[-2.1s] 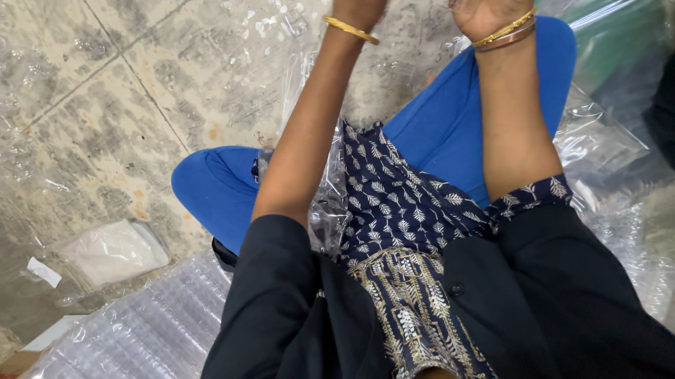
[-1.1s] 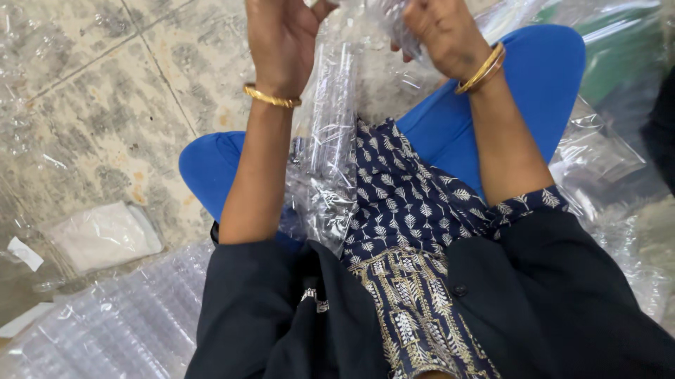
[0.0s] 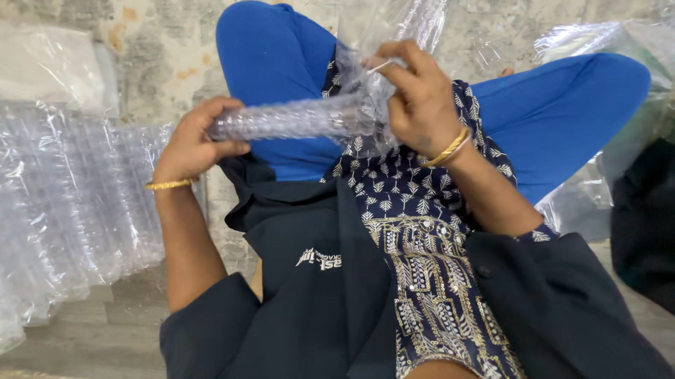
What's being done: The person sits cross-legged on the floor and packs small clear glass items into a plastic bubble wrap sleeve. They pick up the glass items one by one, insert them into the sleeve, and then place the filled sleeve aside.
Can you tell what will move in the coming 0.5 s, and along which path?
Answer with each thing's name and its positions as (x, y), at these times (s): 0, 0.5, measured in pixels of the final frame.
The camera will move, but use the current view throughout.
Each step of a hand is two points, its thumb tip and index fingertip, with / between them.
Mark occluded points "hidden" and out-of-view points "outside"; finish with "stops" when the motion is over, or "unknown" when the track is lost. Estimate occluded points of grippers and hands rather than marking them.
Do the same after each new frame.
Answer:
clear plastic packing sleeve: (388, 63) (362, 64)
stack of small clear cups: (293, 119) (352, 56)
left hand: (249, 147)/(241, 104) (333, 113)/(328, 93)
right hand: (401, 95)/(371, 66) (306, 157)/(261, 114)

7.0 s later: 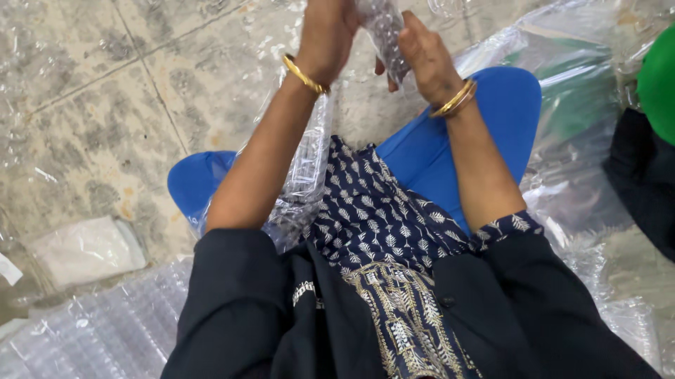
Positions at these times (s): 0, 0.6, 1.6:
clear plastic packing sleeve: (304, 158) (304, 158) (310, 141)
stack of small clear cups: (384, 32) (257, 118) (257, 205)
right hand: (410, 33)/(389, 37) (285, 192)/(265, 189) (293, 171)/(240, 172)

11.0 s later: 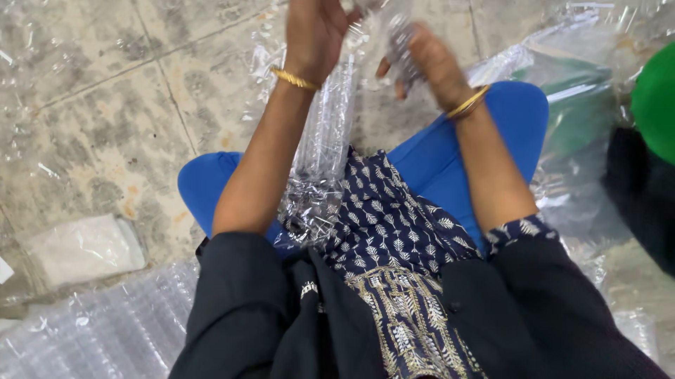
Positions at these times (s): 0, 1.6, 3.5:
clear plastic packing sleeve: (322, 142) (277, 164) (350, 66)
stack of small clear cups: (397, 40) (239, 181) hidden
right hand: (428, 35)/(393, 41) (251, 262)/(217, 268) (395, 9)/(399, 20)

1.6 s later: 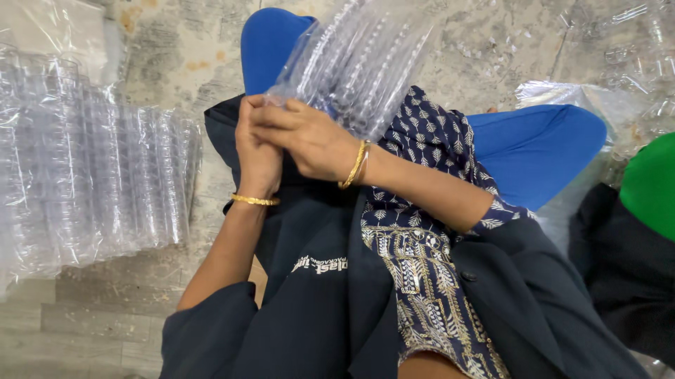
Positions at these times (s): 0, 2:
clear plastic packing sleeve: (353, 65) (451, 23)
left hand: (280, 112)/(273, 107) outside
right hand: (288, 145)/(254, 131) outside/(532, 3)

